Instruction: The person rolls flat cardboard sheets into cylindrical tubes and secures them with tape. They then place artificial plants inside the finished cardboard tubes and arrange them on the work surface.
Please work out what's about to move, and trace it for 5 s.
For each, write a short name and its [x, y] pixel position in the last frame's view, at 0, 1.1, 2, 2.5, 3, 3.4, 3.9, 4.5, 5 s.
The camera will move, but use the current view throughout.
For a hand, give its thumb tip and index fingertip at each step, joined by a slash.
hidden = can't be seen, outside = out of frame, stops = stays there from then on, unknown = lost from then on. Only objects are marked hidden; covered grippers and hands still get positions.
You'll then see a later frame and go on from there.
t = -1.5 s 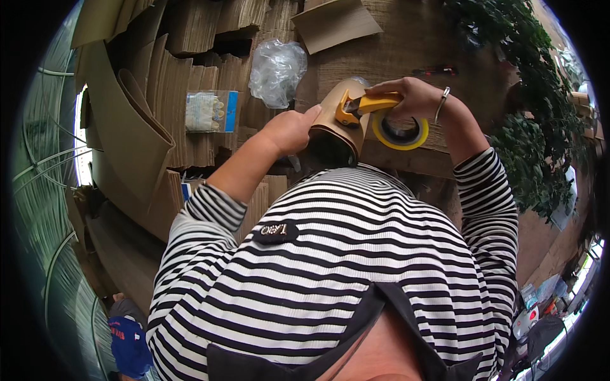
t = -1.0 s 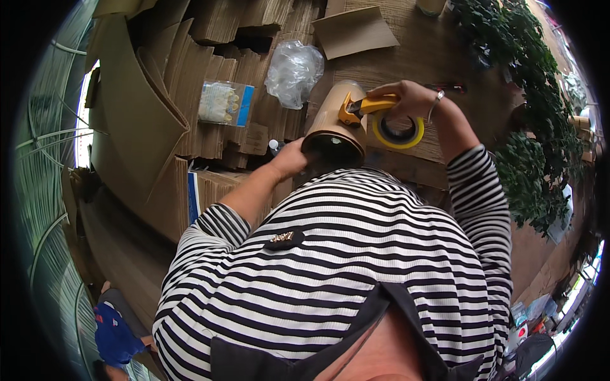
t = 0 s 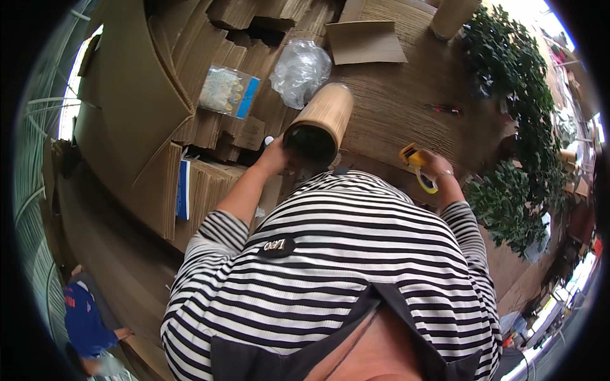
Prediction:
cardboard tube with plant: [320, 126] [380, 128] stops
left hand: [298, 146]/[300, 136] [366, 119]/[351, 116] [363, 121]/[371, 101] [362, 125]/[372, 104] [366, 128]/[369, 109] [365, 127]/[367, 111] [364, 114]/[360, 96] [360, 107]/[361, 90] [365, 124]/[366, 110]
right hand: [423, 170]/[422, 152] [392, 111]/[392, 99] [387, 113]/[384, 101] [388, 117]/[388, 113] [400, 123]/[398, 113] [391, 121]/[384, 107] [390, 112]/[384, 104] [399, 114]/[390, 106] [400, 128]/[395, 116]

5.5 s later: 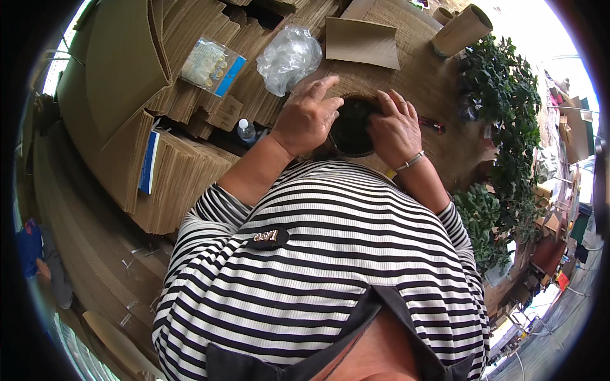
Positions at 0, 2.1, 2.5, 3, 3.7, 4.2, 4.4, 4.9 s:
cardboard tube with plant: [355, 126] [459, 41] [453, 41] [458, 43] [460, 48] stops
left hand: [335, 113]/[340, 102] [289, 163]/[290, 156] [284, 177]/[284, 168] [295, 175]/[294, 166] [308, 157]/[310, 149] [327, 77]/[329, 82] [331, 66]/[336, 73] [316, 47]/[327, 50]
right hand: [372, 128]/[373, 121] [465, 40]/[468, 44] [464, 42]/[466, 43] [472, 47]/[474, 48] [416, 55]/[420, 50] [381, 202]/[384, 194] [372, 209]/[372, 201] [365, 217]/[369, 212]

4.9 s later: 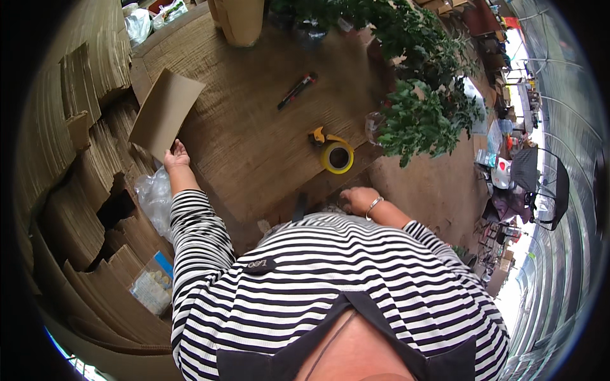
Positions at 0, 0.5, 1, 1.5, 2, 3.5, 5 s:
long cardboard sheet: [86, 329] [86, 329] [86, 329] [98, 322] [98, 322] outside outside
left hand: [163, 149]/[171, 140] [250, 222]/[251, 222] [237, 253]/[234, 250] [167, 352]/[162, 342] [179, 356]/[172, 354] [232, 344]/[212, 337] [183, 212]/[163, 223]
right hand: [347, 207]/[344, 198] [336, 149]/[340, 135] [314, 134]/[316, 126] [307, 140]/[305, 131] [253, 219]/[238, 217] outside unknown

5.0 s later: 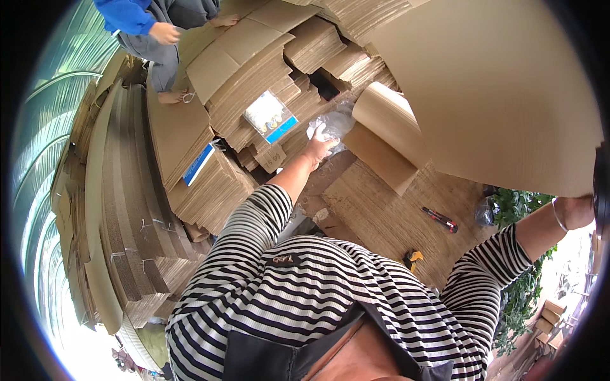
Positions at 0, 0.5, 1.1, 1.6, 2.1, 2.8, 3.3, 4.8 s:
long cardboard sheet: [496, 95] [482, 147] [493, 155] [488, 129] [492, 119] [459, 146] [384, 124] [417, 101]
loose roll of corrugated cardboard: [391, 124] [373, 123] [379, 143] [247, 141] [92, 131] [156, 124] [161, 120] [161, 120]
left hand: [338, 140]/[324, 125] [362, 104]/[345, 95] [369, 127]/[364, 129] [173, 142]/[184, 141] [83, 197]/[85, 192] [172, 169]/[165, 168] [273, 124]/[279, 111] [424, 51]/[417, 50]

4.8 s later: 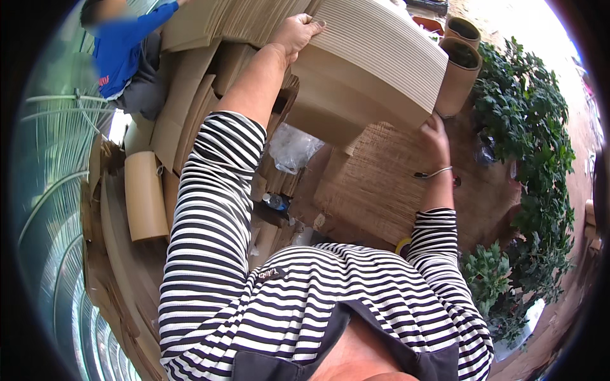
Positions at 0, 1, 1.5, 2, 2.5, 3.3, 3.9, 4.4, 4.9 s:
small cardboard sheet: [336, 89] [336, 89] [336, 89] [336, 89] [342, 79] [318, 111] [355, 198] stops
long cardboard sheet: [362, 71] [375, 124] [384, 132] [383, 139] [380, 143] [361, 198] [375, 154] stops
left hand: [325, 23]/[322, 25] [297, 160]/[312, 162] [342, 162]/[344, 160] [341, 125]/[344, 124] [338, 98]/[335, 98] [283, 116]/[284, 115] [323, 200]/[323, 199] [324, 204]/[319, 199] [331, 211]/[328, 199]
right hand: [423, 121]/[426, 109] [417, 125]/[416, 129] [406, 201]/[408, 205] [400, 231]/[403, 229] [384, 260]/[388, 261] [382, 239]/[392, 239] [392, 240]/[400, 230] [379, 228]/[381, 221] [377, 233]/[382, 220]

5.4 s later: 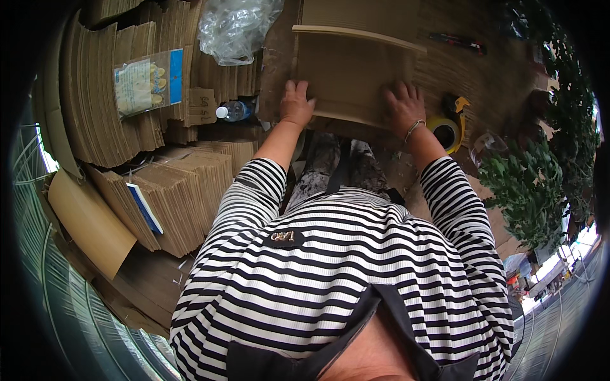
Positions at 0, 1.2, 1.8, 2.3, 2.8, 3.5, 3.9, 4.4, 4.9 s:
small cardboard sheet: [355, 71] [354, 66] [356, 62] [359, 51] [356, 53] [361, 46] [366, 44] [367, 48] [376, 43]
left hand: [314, 100]/[307, 84] [316, 99]/[317, 81] [320, 93]/[321, 77] [359, 58]/[365, 16] [359, 56]/[364, 16] [361, 50]/[364, 10] [358, 48]/[362, 9] [358, 48]/[360, 17] [351, 50]/[358, 15]
right hand: [389, 114]/[385, 90] [390, 110]/[389, 83] [389, 107]/[388, 79] [387, 107]/[385, 79] [384, 106]/[387, 79] [383, 105]/[387, 73] [382, 103]/[389, 74] [374, 99]/[384, 70] [369, 95]/[382, 68]

